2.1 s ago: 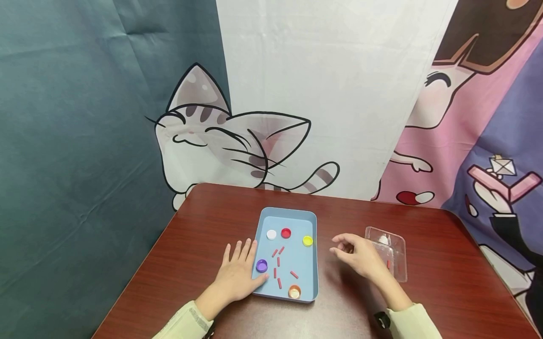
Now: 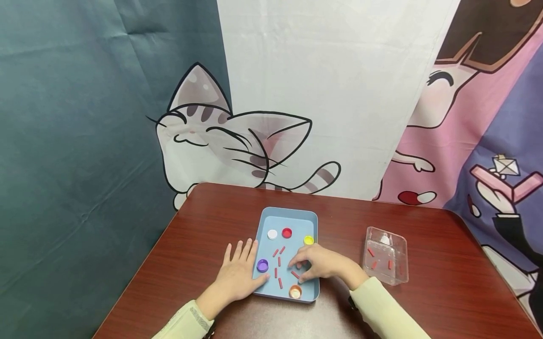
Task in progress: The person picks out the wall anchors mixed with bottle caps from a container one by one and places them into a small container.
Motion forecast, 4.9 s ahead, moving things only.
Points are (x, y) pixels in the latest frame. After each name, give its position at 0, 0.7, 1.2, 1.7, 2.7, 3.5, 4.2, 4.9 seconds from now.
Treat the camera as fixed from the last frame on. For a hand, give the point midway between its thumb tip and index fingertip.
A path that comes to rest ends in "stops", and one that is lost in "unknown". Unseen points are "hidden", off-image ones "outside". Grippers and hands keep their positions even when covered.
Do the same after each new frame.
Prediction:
red wall anchor: (294, 275) (294, 275) (295, 275) (295, 276) (296, 265) (316, 255) (337, 247) (362, 241)
right hand: (293, 278) (294, 280) (294, 280) (295, 280) (296, 269) (316, 259) (338, 251) (363, 245)

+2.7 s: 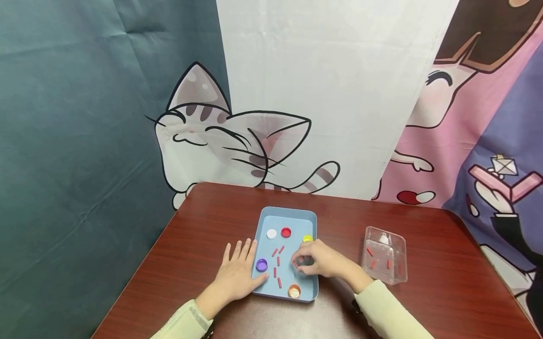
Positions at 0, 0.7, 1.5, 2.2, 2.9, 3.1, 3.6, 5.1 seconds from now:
red wall anchor: (295, 265) (315, 255) (336, 247) (361, 240) (379, 238) (383, 237) (385, 236) hidden
right hand: (295, 269) (315, 259) (337, 250) (362, 245) (381, 241) (382, 240) (386, 239) (350, 241)

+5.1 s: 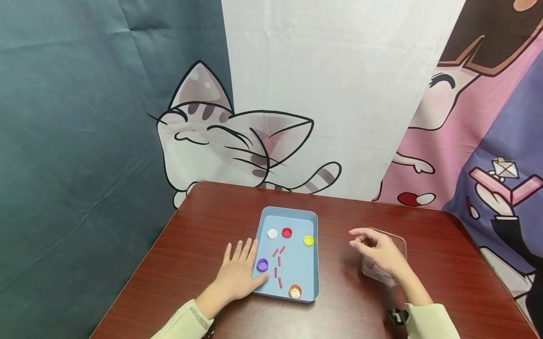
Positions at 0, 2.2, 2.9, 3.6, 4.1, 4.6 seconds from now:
right hand: (351, 241) (305, 251) (294, 254) (284, 260) (281, 262) (279, 264)

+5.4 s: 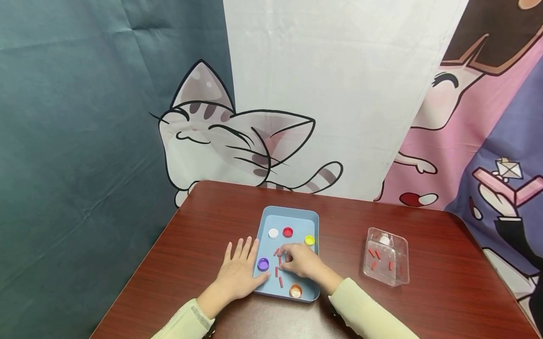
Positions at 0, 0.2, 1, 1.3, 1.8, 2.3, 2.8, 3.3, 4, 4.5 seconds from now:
red wall anchor: (280, 261) (280, 261) (287, 257) (294, 255) (306, 253) (318, 252) (330, 249) (342, 249) (358, 248) (372, 245)
right hand: (278, 264) (278, 264) (287, 262) (294, 261) (306, 258) (318, 256) (331, 255) (342, 255) (359, 253) (373, 250)

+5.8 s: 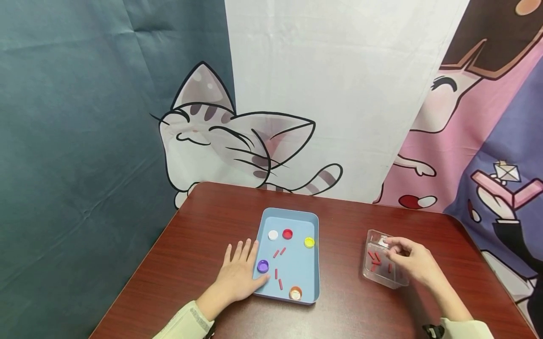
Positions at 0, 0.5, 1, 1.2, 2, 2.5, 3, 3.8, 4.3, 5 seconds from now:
right hand: (385, 249) (360, 247) (339, 247) (333, 248) (314, 248) (304, 248) (296, 249) (284, 251) stops

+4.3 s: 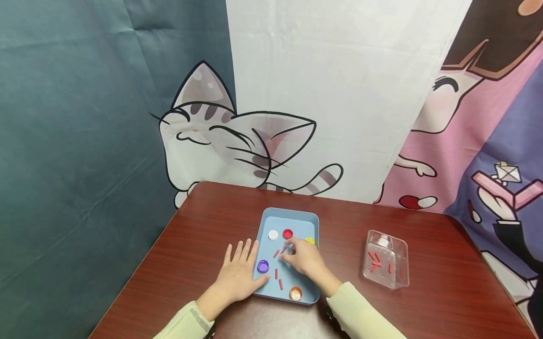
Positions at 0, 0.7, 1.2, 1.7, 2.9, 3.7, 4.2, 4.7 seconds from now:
red wall anchor: (283, 250) (283, 250) (282, 251) (284, 249) (307, 252) (342, 250) (365, 249) (386, 244)
right hand: (282, 253) (282, 255) (282, 254) (284, 255) (306, 257) (343, 254) (367, 255) (386, 249)

